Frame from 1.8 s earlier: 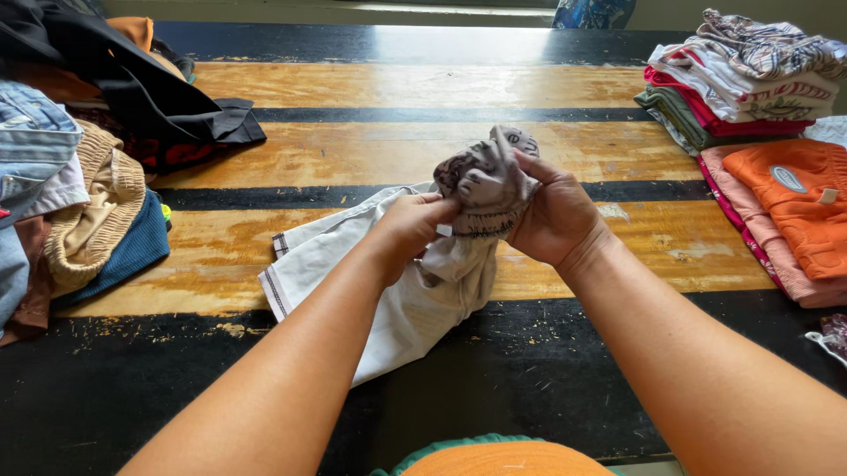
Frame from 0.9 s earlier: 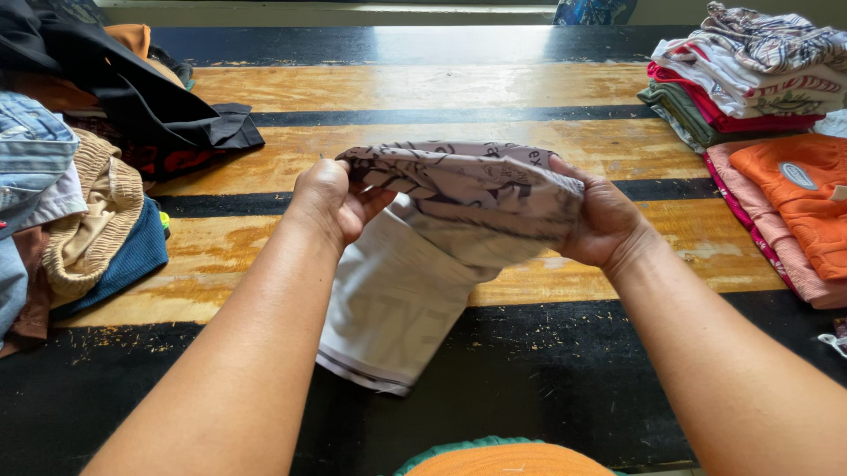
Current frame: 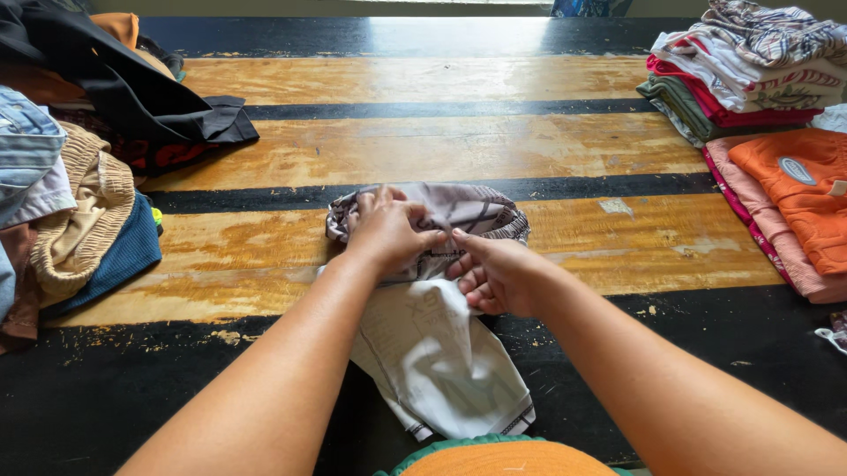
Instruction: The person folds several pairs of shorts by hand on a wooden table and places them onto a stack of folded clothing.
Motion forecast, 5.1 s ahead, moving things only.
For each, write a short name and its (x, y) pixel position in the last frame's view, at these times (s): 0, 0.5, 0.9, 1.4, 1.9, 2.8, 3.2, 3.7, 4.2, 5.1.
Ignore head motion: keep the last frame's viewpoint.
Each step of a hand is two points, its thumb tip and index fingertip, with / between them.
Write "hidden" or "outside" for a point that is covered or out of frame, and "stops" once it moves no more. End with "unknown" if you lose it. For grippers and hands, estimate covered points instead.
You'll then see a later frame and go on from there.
newspaper-print shorts: (437, 304) (463, 259) (439, 218) (419, 235) (417, 231) (423, 232) (421, 208) (431, 241) (452, 248) (469, 236)
left hand: (443, 242)/(426, 215) (434, 189)/(437, 195) (337, 159)/(362, 171) (329, 168)/(317, 176) (392, 181)/(367, 154) (429, 181)/(429, 177) (295, 158)/(309, 155) (316, 195)/(307, 177) (505, 137)/(491, 189) (467, 146)/(446, 147)
right hand: (453, 236)/(456, 274) (488, 215)/(467, 218) (547, 185)/(526, 172) (517, 176)/(514, 201) (512, 195)/(503, 203) (513, 164)/(475, 172) (578, 159)/(531, 166) (553, 162)/(529, 169) (531, 170)/(503, 184) (634, 118)/(609, 132)

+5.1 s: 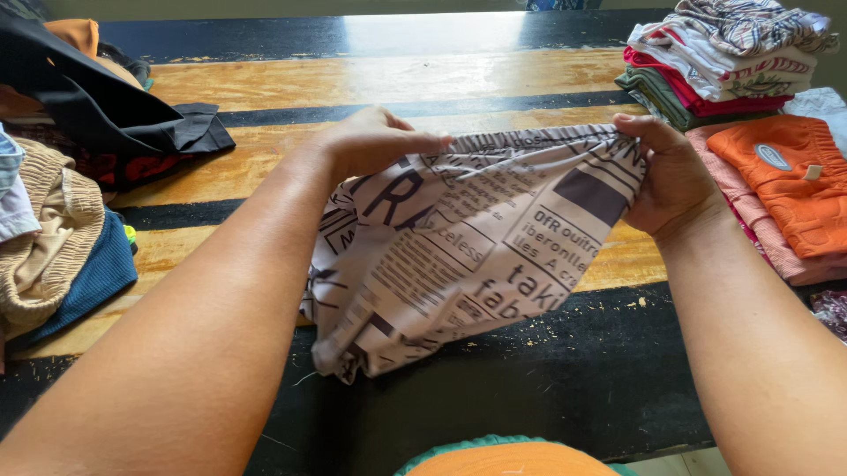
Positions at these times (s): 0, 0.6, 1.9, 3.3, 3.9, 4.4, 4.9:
newspaper-print shorts: (457, 245) (436, 268) (440, 266) (515, 53) (495, 166) (498, 211) (504, 211)
left hand: (451, 152)/(429, 153) (433, 164)/(417, 167) (390, 186)/(396, 177) (378, 72)/(378, 70) (446, 240)/(448, 232) (434, 225)/(433, 229) (406, 228)/(390, 218)
right hand: (618, 119)/(594, 133) (563, 158)/(558, 174) (561, 191)/(557, 200) (643, 133)/(662, 127) (582, 218)/(564, 213) (570, 235)/(577, 236) (499, 257)/(492, 222)

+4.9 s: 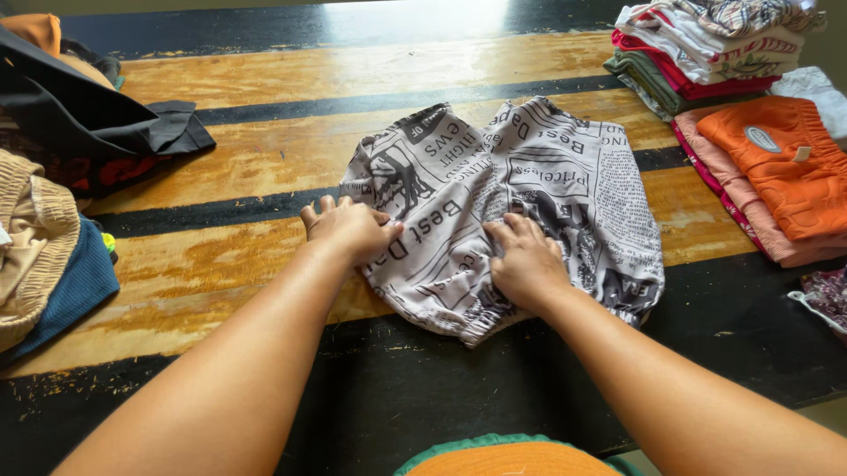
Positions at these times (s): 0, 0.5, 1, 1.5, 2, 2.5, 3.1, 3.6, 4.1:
newspaper-print shorts: (500, 212) (516, 231) (511, 228) (466, 205) (458, 201) (459, 198) (458, 197) (462, 198) (463, 191)
left hand: (400, 231)/(383, 221) (363, 230)/(368, 196) (278, 199)/(297, 181) (475, 270)/(452, 215) (458, 307)/(449, 224) (494, 308)/(480, 233) (463, 291)/(453, 271) (485, 240)/(481, 238) (500, 239)/(510, 206)
right hand: (496, 258)/(487, 222) (498, 247)/(507, 223) (482, 237)/(507, 212) (518, 198)/(510, 192) (525, 240)/(512, 224) (502, 268)/(497, 246) (499, 279)/(511, 270) (513, 239)/(519, 235) (508, 225)/(512, 219)

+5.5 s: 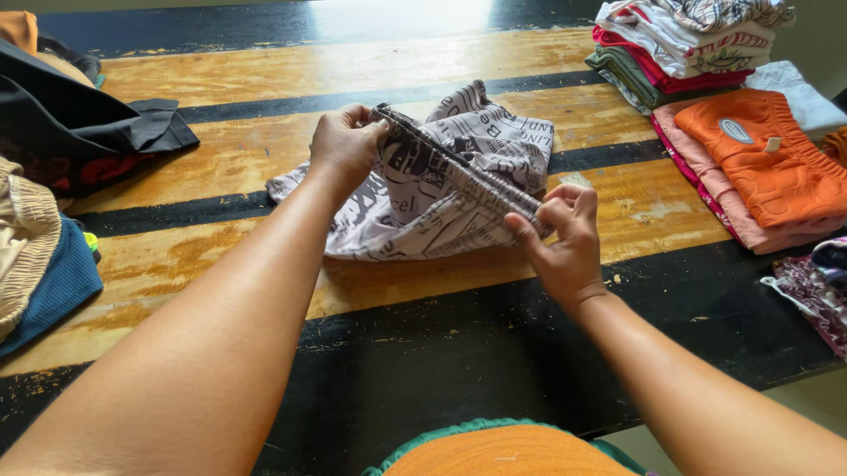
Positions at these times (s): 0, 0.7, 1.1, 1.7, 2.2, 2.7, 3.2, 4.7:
newspaper-print shorts: (437, 185) (438, 202) (454, 252) (437, 285) (456, 222) (479, 115) (476, 183) (471, 247)
left hand: (385, 124)/(383, 129) (386, 98)/(386, 107) (403, 119)/(404, 123) (397, 162)/(381, 153) (384, 127)/(396, 104) (417, 194)/(425, 179) (408, 245)/(408, 240) (394, 149)/(370, 142)
right hand: (509, 221)/(538, 225) (590, 128)/(563, 138) (590, 136)/(566, 149) (547, 207)/(558, 192) (548, 159)/(559, 145) (565, 182)/(572, 170) (566, 236)/(560, 228) (529, 156)/(549, 143)

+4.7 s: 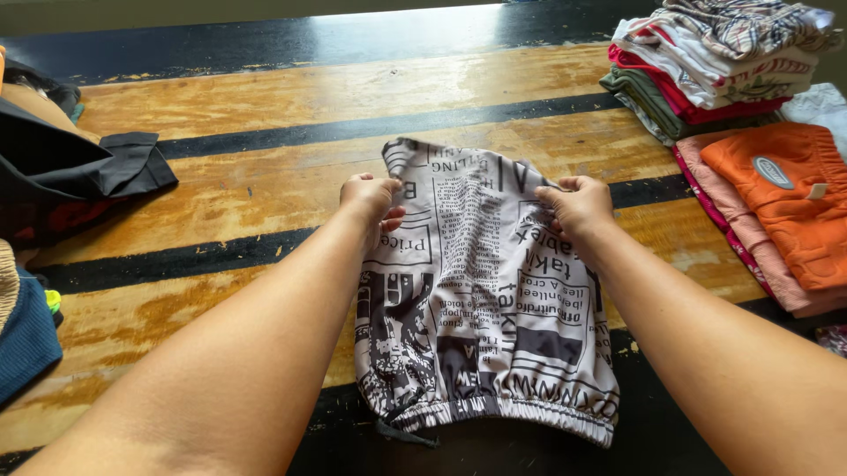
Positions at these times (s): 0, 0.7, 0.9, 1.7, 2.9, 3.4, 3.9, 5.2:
newspaper-print shorts: (479, 291) (480, 304) (477, 299) (476, 301) (485, 297) (477, 267) (475, 263) (463, 255)
left hand: (396, 185)/(370, 175) (389, 258)/(408, 262) (403, 209)/(414, 206) (463, 187)/(464, 175) (398, 184)/(402, 186) (393, 136)/(386, 117) (496, 251)/(453, 229) (392, 327)/(377, 265)
right hand: (543, 193)/(565, 178) (564, 258)/(551, 266) (549, 212)/(542, 219) (488, 183)/(473, 149) (572, 192)/(592, 207) (567, 140)/(579, 136) (510, 226)/(512, 203) (617, 245)/(627, 255)

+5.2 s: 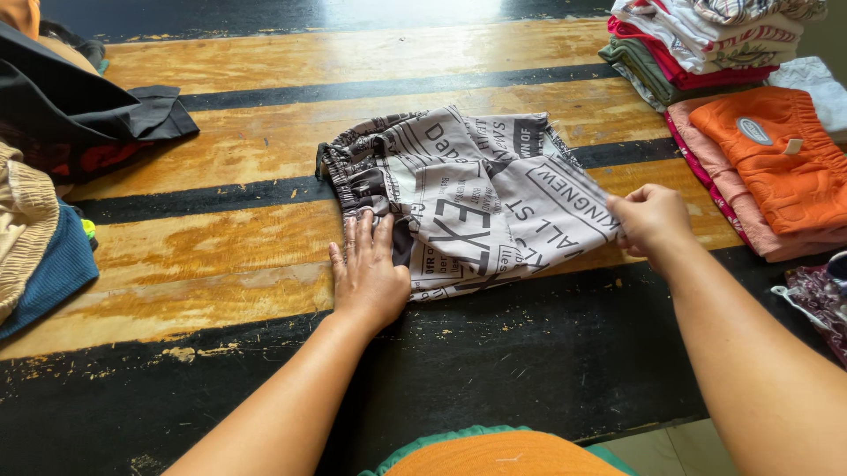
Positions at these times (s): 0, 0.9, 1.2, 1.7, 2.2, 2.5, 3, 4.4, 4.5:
newspaper-print shorts: (463, 205) (466, 204) (470, 207) (463, 208) (469, 209) (469, 214) (471, 214) (486, 203) (485, 204)
left hand: (396, 266)/(383, 211) (427, 210)/(429, 213) (403, 235)/(391, 209) (407, 253)/(400, 234) (383, 252)/(385, 238) (382, 272)/(398, 225) (396, 294)/(416, 250) (455, 267)/(425, 244) (451, 264)/(427, 250)
right hand: (607, 200)/(617, 211) (482, 210)/(472, 199) (592, 209)/(598, 198) (542, 213)/(559, 188) (623, 194)/(634, 204) (616, 237)/(623, 222) (601, 241)/(617, 223) (508, 228)/(517, 199) (473, 266)/(488, 245)

